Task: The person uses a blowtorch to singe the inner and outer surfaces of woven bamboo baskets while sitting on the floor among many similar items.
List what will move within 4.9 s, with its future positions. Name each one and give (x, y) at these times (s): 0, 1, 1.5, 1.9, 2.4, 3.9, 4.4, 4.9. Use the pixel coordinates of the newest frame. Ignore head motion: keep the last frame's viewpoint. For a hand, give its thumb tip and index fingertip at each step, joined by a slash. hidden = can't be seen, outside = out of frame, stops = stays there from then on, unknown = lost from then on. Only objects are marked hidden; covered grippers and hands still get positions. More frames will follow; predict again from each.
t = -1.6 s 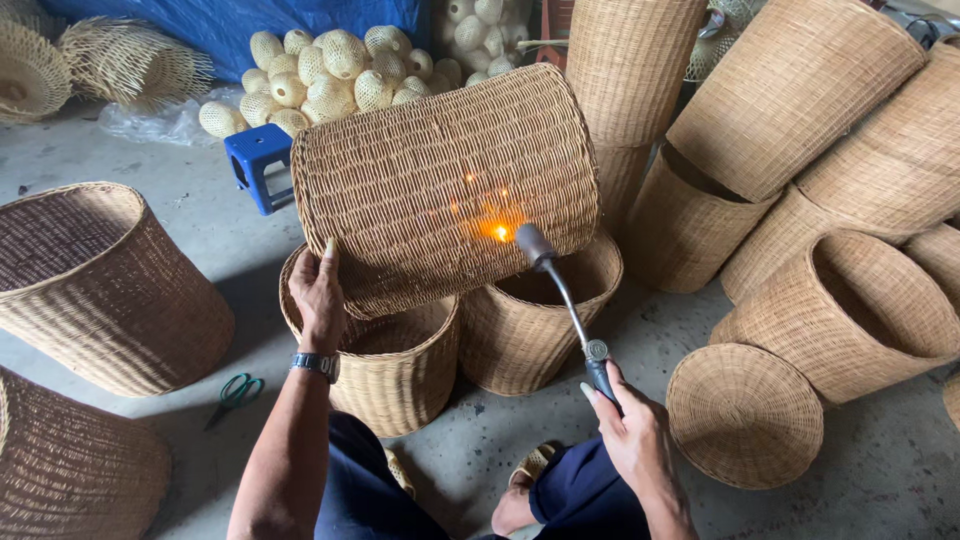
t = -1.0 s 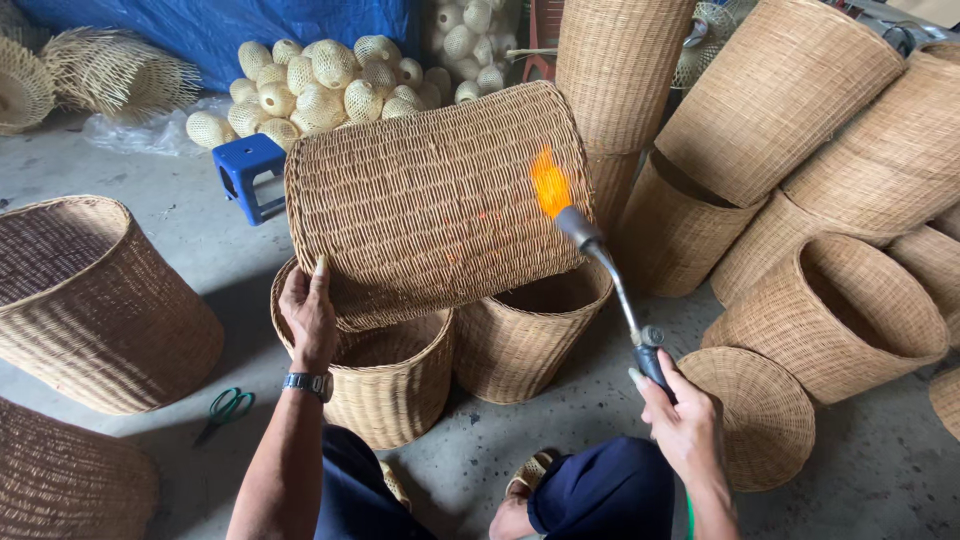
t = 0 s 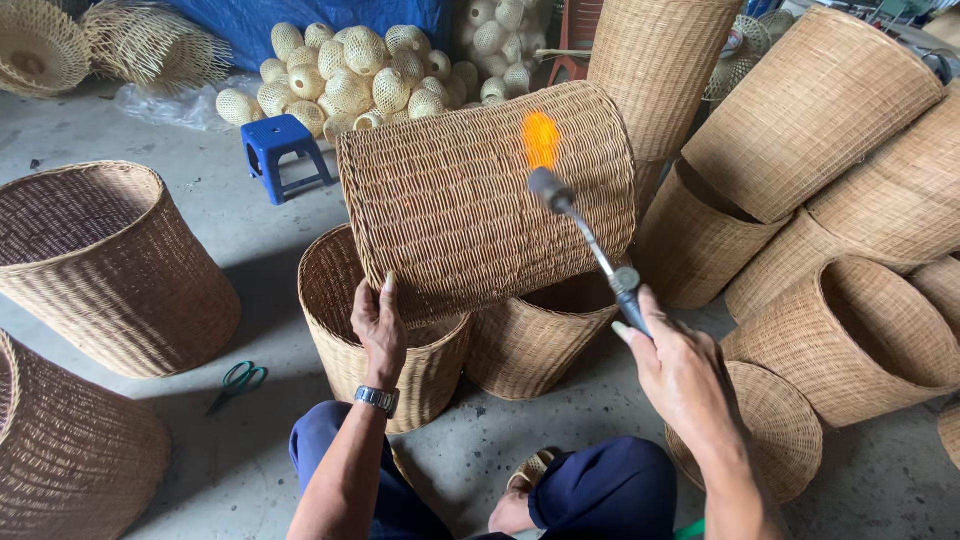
cylindrical woven bamboo basket: (489, 201) (463, 201) (480, 196) (482, 213) (476, 209) (472, 210) (473, 225) (473, 229)
gas blowtorch with green hose: (603, 260) (658, 168) (506, 231) (644, 195) (677, 199) (549, 260) (596, 250) (593, 235)
left hand: (388, 279)/(389, 287) (388, 313)/(388, 305) (403, 299)/(403, 296) (371, 241)/(375, 247) (360, 232)/(364, 227) (387, 243)/(395, 242) (359, 213)/(367, 213) (376, 246)/(371, 229)
right hand: (624, 329)/(635, 292) (685, 218)/(694, 188) (554, 280)/(549, 238) (667, 251)/(668, 230) (698, 254)/(707, 225) (601, 316)/(602, 274) (643, 306)/(648, 268) (638, 293)/(640, 254)

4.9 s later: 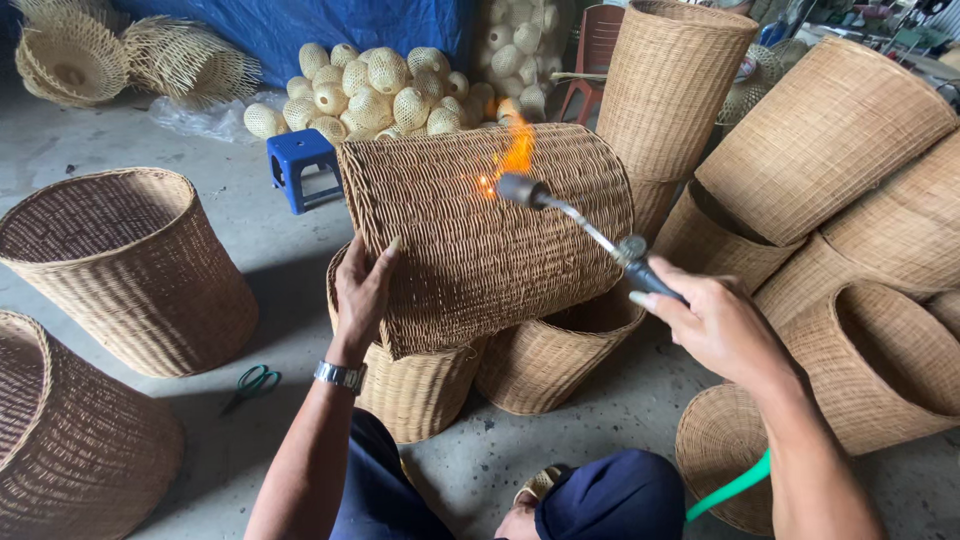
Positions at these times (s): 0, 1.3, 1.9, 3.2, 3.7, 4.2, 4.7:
gas blowtorch with green hose: (602, 240) (615, 161) (662, 153) (542, 249) (561, 256) (539, 246) (590, 238)
left hand: (394, 248)/(389, 231) (409, 317)/(393, 285) (413, 322)/(405, 298) (402, 314)/(393, 288) (380, 273)/(371, 250) (395, 304)/(372, 273) (404, 315)/(394, 289)
right hand: (645, 295)/(647, 259) (673, 196)/(664, 187) (716, 174)/(705, 177) (608, 289)/(598, 244) (619, 303)/(612, 259) (594, 295)/(594, 261) (646, 294)/(645, 265)

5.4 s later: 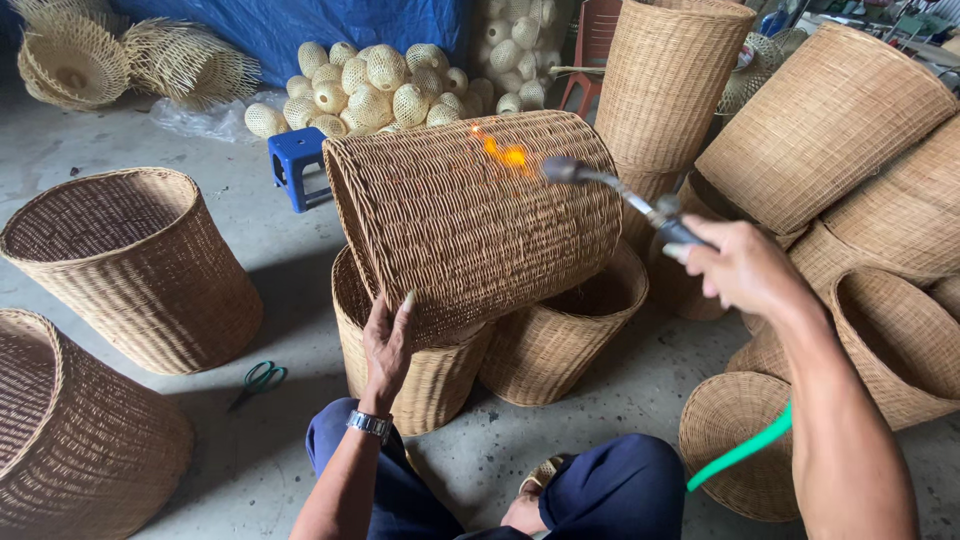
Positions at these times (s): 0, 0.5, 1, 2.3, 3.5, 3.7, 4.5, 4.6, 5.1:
gas blowtorch with green hose: (639, 204) (635, 219) (634, 207) (551, 232) (601, 239) (623, 224) (698, 187) (664, 205) (606, 237)
left hand: (408, 305)/(407, 288) (360, 260)/(365, 245) (380, 269)/(382, 257) (394, 300)/(389, 281) (364, 280)/(354, 254) (366, 286)/(355, 259) (378, 307)/(367, 280) stops
right hand: (677, 256)/(675, 231) (687, 263)/(676, 234) (664, 256)/(662, 237) (599, 290)/(598, 254) (654, 293)/(656, 275) (658, 274)/(661, 247) (736, 232)/(727, 213) (719, 249)/(708, 222) (655, 292)/(643, 255)

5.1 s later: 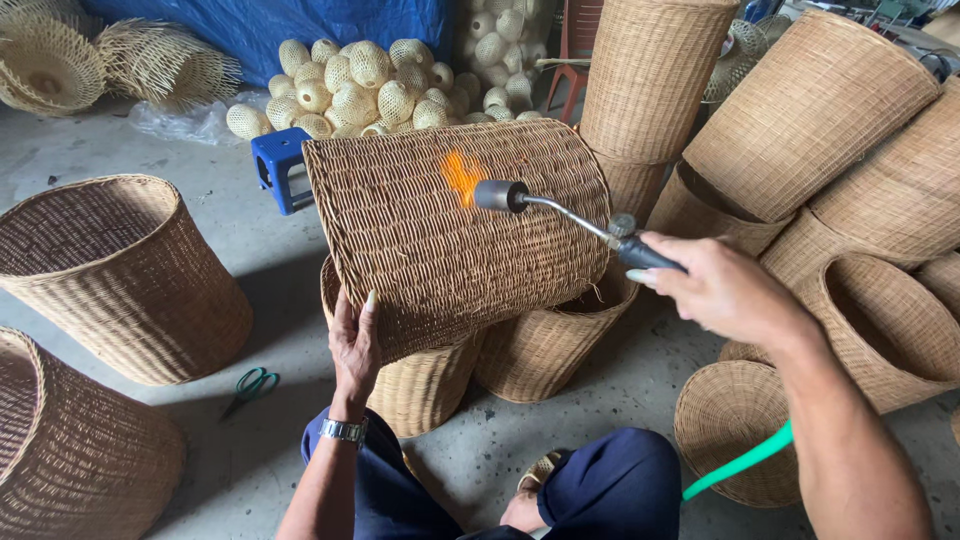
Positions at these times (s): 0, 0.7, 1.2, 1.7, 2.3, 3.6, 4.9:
gas blowtorch with green hose: (593, 226) (641, 258) (694, 259) (616, 258) (486, 243) (590, 269) (693, 237)
left hand: (372, 301)/(359, 273) (376, 297)/(354, 264) (362, 249)/(352, 218) (369, 292)/(362, 268) (382, 303)/(378, 284) (383, 315)/(380, 302) (332, 252)/(341, 273)
right hand: (642, 280)/(630, 243) (681, 311)/(680, 304) (722, 320)/(718, 318) (655, 309)/(650, 295) (538, 283)/(538, 261) (619, 332)/(632, 300) (708, 294)/(706, 284)

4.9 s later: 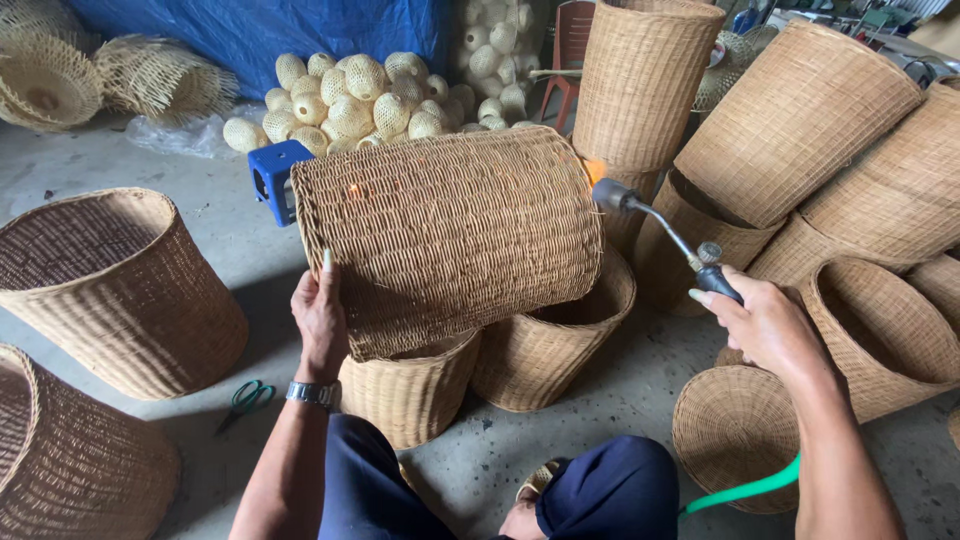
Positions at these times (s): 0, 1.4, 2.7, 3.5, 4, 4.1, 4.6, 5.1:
gas blowtorch with green hose: (682, 245) (521, 215) (529, 241) (615, 213) (637, 205) (611, 206) (658, 163) (683, 204)
left hand: (329, 262)/(338, 283) (374, 317)/(380, 308) (371, 285)/(375, 289) (374, 303)/(375, 301) (370, 313)/(370, 314) (372, 317)/(372, 315) (366, 318)/(368, 321) (356, 293)/(358, 301)
right hand: (698, 301)/(697, 290) (561, 262)/(568, 248) (577, 284)/(584, 266) (640, 261)/(654, 252) (664, 254)/(668, 242) (652, 249)/(654, 238) (686, 201)/(696, 208) (708, 254)/(709, 245)

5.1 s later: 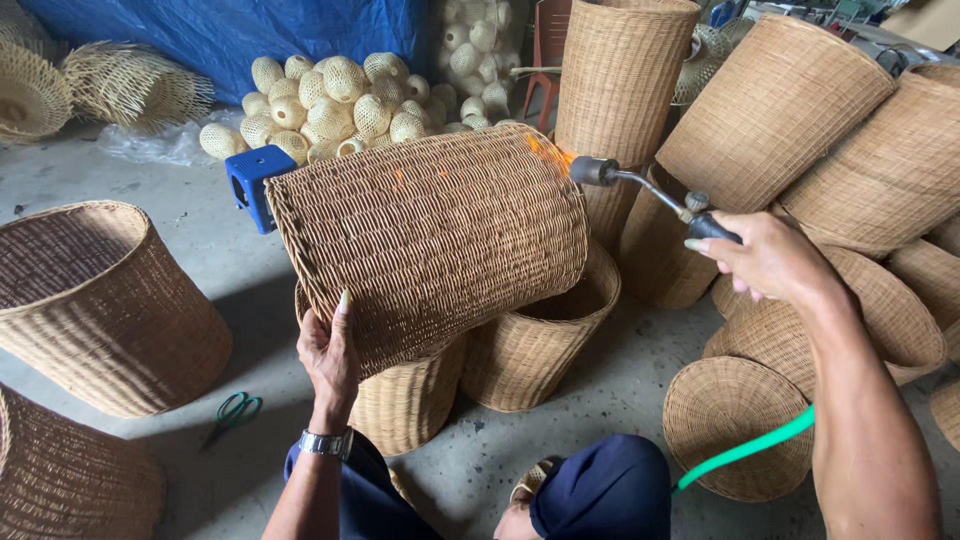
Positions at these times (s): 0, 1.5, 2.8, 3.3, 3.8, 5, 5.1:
gas blowtorch with green hose: (669, 201) (581, 242) (479, 258) (420, 243) (464, 236) (560, 167) (512, 180)
left hand: (342, 303)/(345, 311) (350, 311)/(351, 319) (357, 309)/(362, 318) (364, 312)/(368, 323) (352, 291)/(355, 311) (375, 344)/(383, 343) (379, 345)/(387, 347)
right hand: (696, 251)/(696, 241) (610, 302)/(610, 281) (526, 299)/(529, 270) (472, 276)/(486, 259) (511, 277)/(515, 250) (603, 201)/(619, 212) (570, 209)/(585, 219)

